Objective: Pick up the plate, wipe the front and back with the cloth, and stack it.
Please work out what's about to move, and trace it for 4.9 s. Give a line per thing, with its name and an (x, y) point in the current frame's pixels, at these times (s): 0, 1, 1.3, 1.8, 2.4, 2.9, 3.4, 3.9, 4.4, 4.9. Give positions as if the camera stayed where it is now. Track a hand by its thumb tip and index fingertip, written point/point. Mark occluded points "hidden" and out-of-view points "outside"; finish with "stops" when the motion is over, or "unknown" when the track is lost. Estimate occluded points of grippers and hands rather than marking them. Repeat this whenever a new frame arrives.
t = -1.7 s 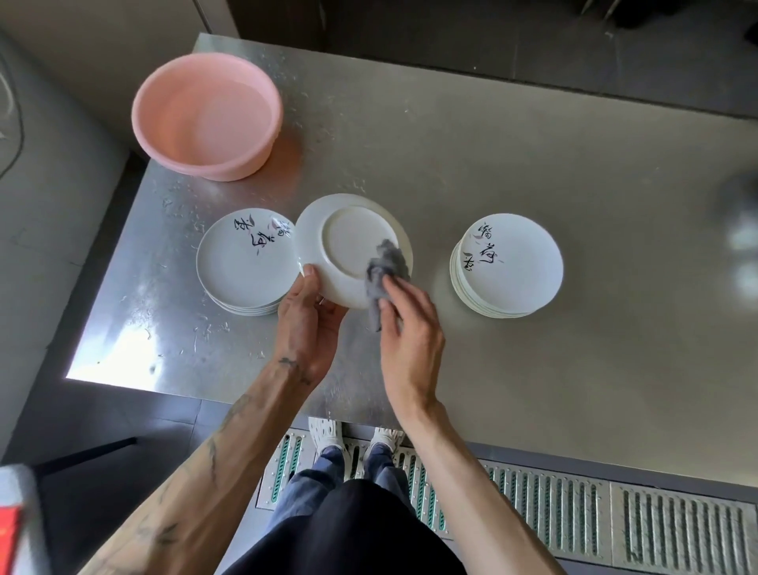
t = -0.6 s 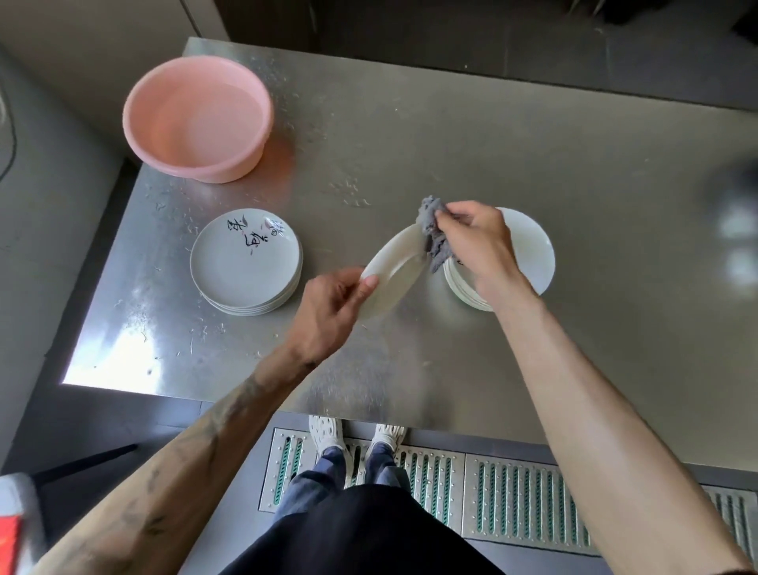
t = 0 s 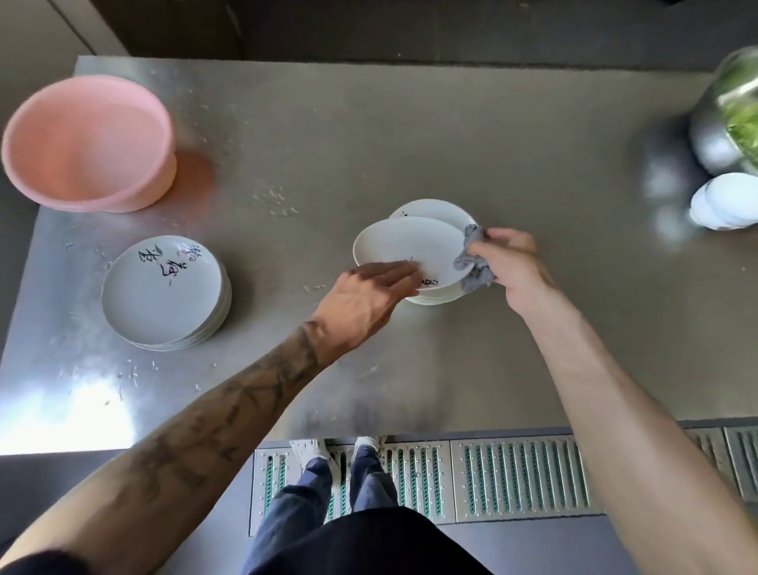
gray cloth: (475, 258) (497, 258) (420, 255) (226, 271) (227, 273) (354, 317) (330, 303) (292, 297) (307, 286) (276, 324)
white plate with calligraphy: (412, 254) (435, 248) (443, 247) stops
white plate with calligraphy: (161, 290) (161, 290) (161, 290) (172, 289) (180, 288) (309, 325) (315, 325) (317, 317) stops
left hand: (406, 290)/(415, 274) (420, 298)/(395, 239) (353, 292)/(332, 262) (141, 322)/(111, 301) (128, 315)/(108, 300) (268, 341)/(261, 323) (302, 352)/(259, 308) stops
right hand: (470, 250)/(470, 242) (494, 261)/(513, 244) (413, 269)/(427, 247) (220, 276)/(230, 261) (225, 278)/(233, 259) (351, 316)/(358, 299) (337, 317)/(335, 295) (298, 309)/(294, 292) (316, 294)/(313, 280) (281, 332)/(276, 316)

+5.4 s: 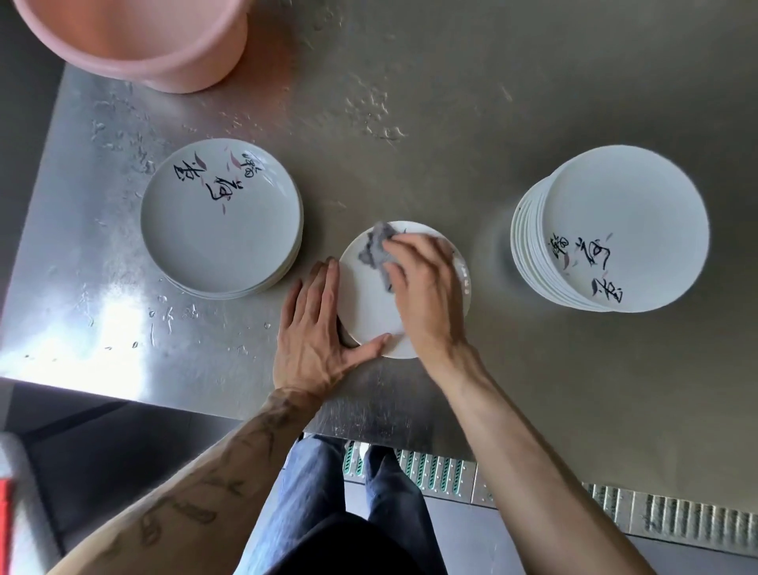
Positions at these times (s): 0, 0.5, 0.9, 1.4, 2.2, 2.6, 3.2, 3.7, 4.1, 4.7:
gray cloth: (379, 249) (355, 308) (364, 312) (397, 327) (440, 300) (383, 251) (419, 340) (438, 338) (464, 264) (316, 245)
white plate with calligraphy: (404, 289) (405, 292) (405, 291) (408, 294) (410, 298) (404, 299) (401, 303) (396, 312) (411, 297) (388, 304)
left hand: (387, 328)/(328, 263) (386, 332)/(331, 266) (388, 334)/(329, 264) (365, 312)/(334, 263) (353, 313)/(340, 263) (348, 313)/(335, 263) (346, 322)/(350, 278) (360, 351)/(373, 311) (373, 307)/(368, 329) (320, 279)/(349, 303)
right hand: (396, 270)/(389, 243) (365, 320)/(356, 295) (374, 322)/(367, 299) (406, 343)/(400, 317) (454, 320)/(452, 299) (406, 269)/(397, 249) (429, 353)/(431, 324) (456, 352)/(466, 328) (479, 280)/(494, 241) (356, 271)/(337, 214)

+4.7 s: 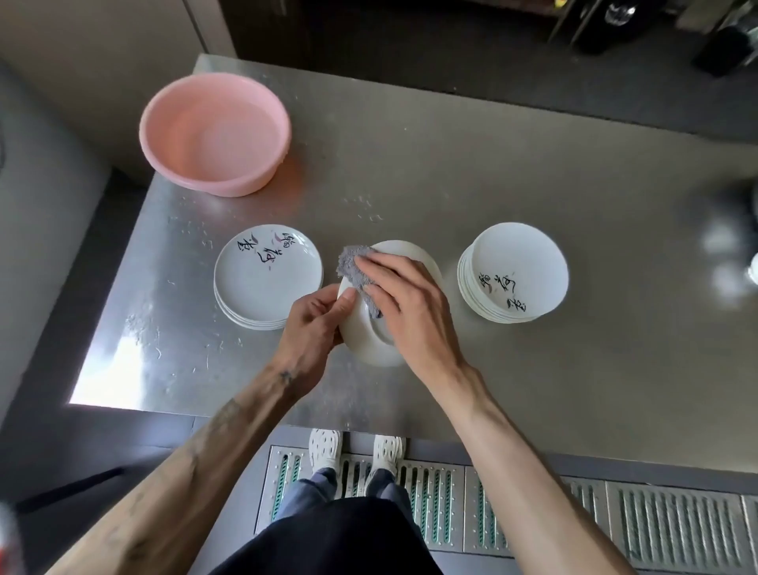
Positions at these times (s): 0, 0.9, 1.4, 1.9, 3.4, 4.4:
gray cloth: (356, 270) (378, 282) (423, 275) (449, 260) (444, 254) (478, 266)
white plate with calligraphy: (391, 302) (409, 313) (404, 304) (405, 299) (412, 297) (432, 297)
left hand: (355, 290)/(369, 305) (365, 302)/(384, 304) (359, 299)/(379, 295) (356, 292)/(377, 291) (364, 290)/(388, 291) (416, 289)/(412, 322)
right hand: (376, 282)/(367, 255) (403, 301)/(391, 272) (439, 301)/(434, 271) (452, 268)/(448, 241) (449, 260)/(445, 233) (485, 260)/(478, 258)

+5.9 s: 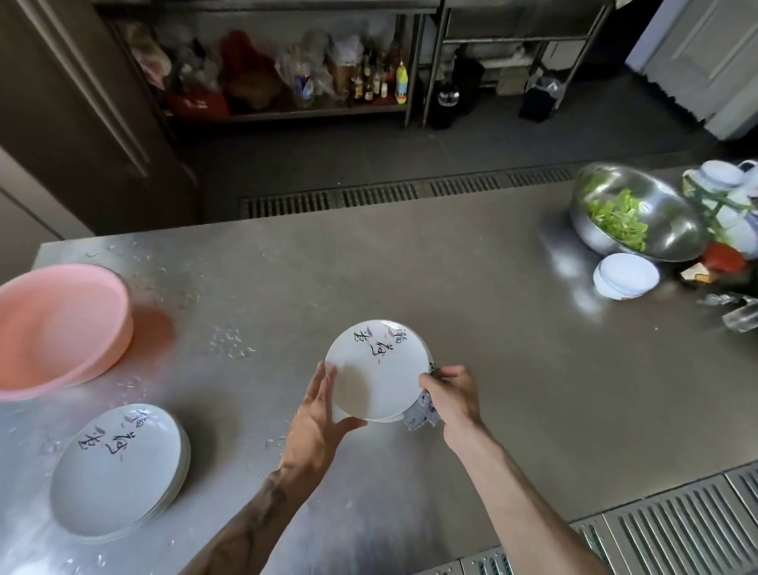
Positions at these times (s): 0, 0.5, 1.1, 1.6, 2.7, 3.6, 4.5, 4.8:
gray cloth: (423, 407) (418, 384) (389, 380) (185, 434) (266, 460) (248, 453) (234, 513) (231, 513)
white plate with calligraphy: (116, 469) (116, 469) (116, 469) (125, 463) (272, 479) (279, 473) (275, 468) (275, 467)
left hand: (360, 424)/(331, 365) (366, 413)/(337, 358) (352, 414)/(322, 376) (85, 506)/(55, 491) (210, 518)/(215, 478) (271, 534)/(215, 474) (264, 519)/(214, 475) (266, 522)/(213, 477)
right hand: (420, 383)/(429, 380) (426, 380)/(432, 385) (399, 370)/(397, 357) (191, 431)/(187, 418) (276, 464)/(269, 442) (254, 465)/(250, 446) (242, 519)/(231, 502) (241, 517)/(231, 501)

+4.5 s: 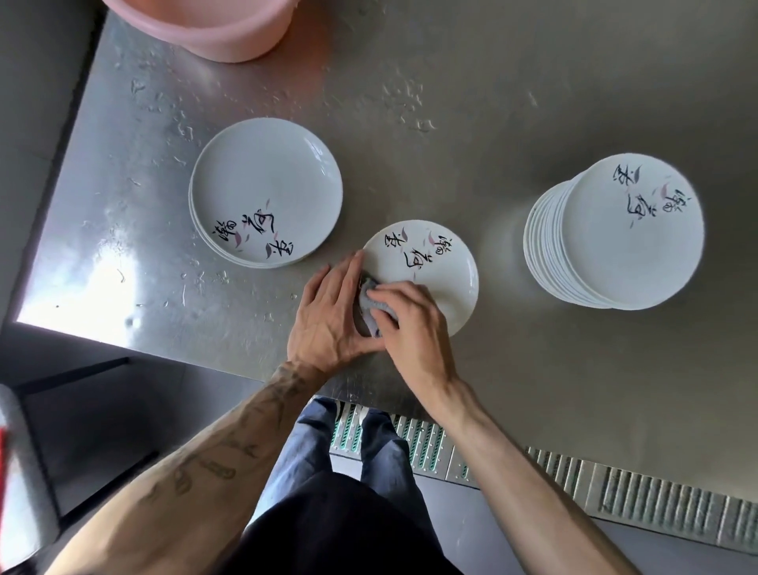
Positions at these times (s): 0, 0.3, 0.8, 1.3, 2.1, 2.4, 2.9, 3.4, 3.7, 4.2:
gray cloth: (372, 305) (369, 303) (369, 303) (405, 262) (390, 304) (391, 306) (429, 297) (441, 271) (415, 230) (414, 326)
right hand: (378, 315)/(372, 293) (378, 312)/(372, 292) (384, 315)/(373, 295) (428, 281)/(413, 256) (406, 320)/(395, 295) (411, 324)/(401, 301) (451, 311)/(439, 293) (472, 287)/(454, 267) (445, 240)/(427, 228) (423, 347)/(419, 323)

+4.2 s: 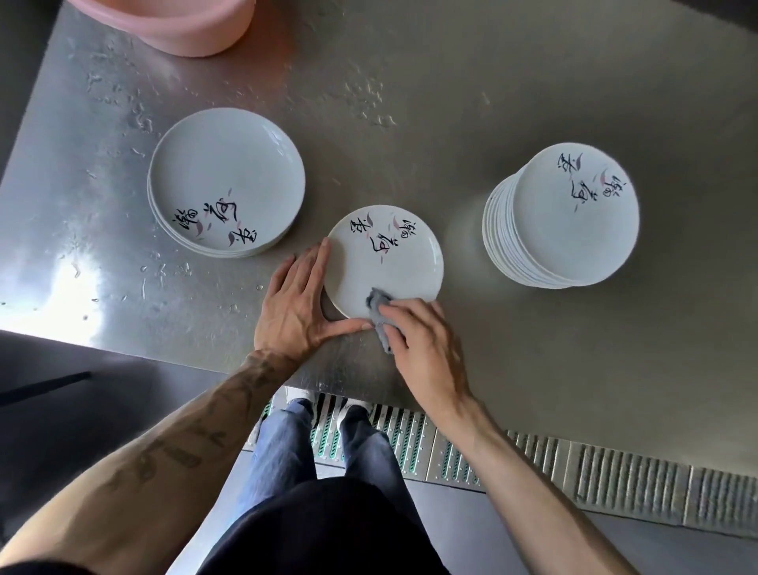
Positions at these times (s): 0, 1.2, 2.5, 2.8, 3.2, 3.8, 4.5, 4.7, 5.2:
gray cloth: (380, 312) (471, 259) (370, 253) (446, 229) (443, 240) (487, 210) (359, 276) (392, 276) (456, 253)
white plate with calligraphy: (384, 264) (418, 267) (415, 299) (417, 280) (412, 274) (428, 276) (402, 236) (397, 229) (397, 240)
left hand: (370, 323)/(321, 242) (392, 294)/(386, 291) (361, 291)/(388, 302) (353, 277)/(386, 279) (349, 275)/(382, 270) (361, 275)/(400, 281) (344, 271)/(371, 259) (338, 266)/(368, 254) (326, 270)/(358, 254)
right hand: (389, 332)/(385, 309) (475, 275)/(487, 253) (405, 268)/(387, 228) (477, 254)/(475, 212) (467, 270)/(468, 228) (509, 230)/(506, 190) (381, 313)/(380, 269) (412, 311)/(421, 271) (477, 284)/(482, 242)

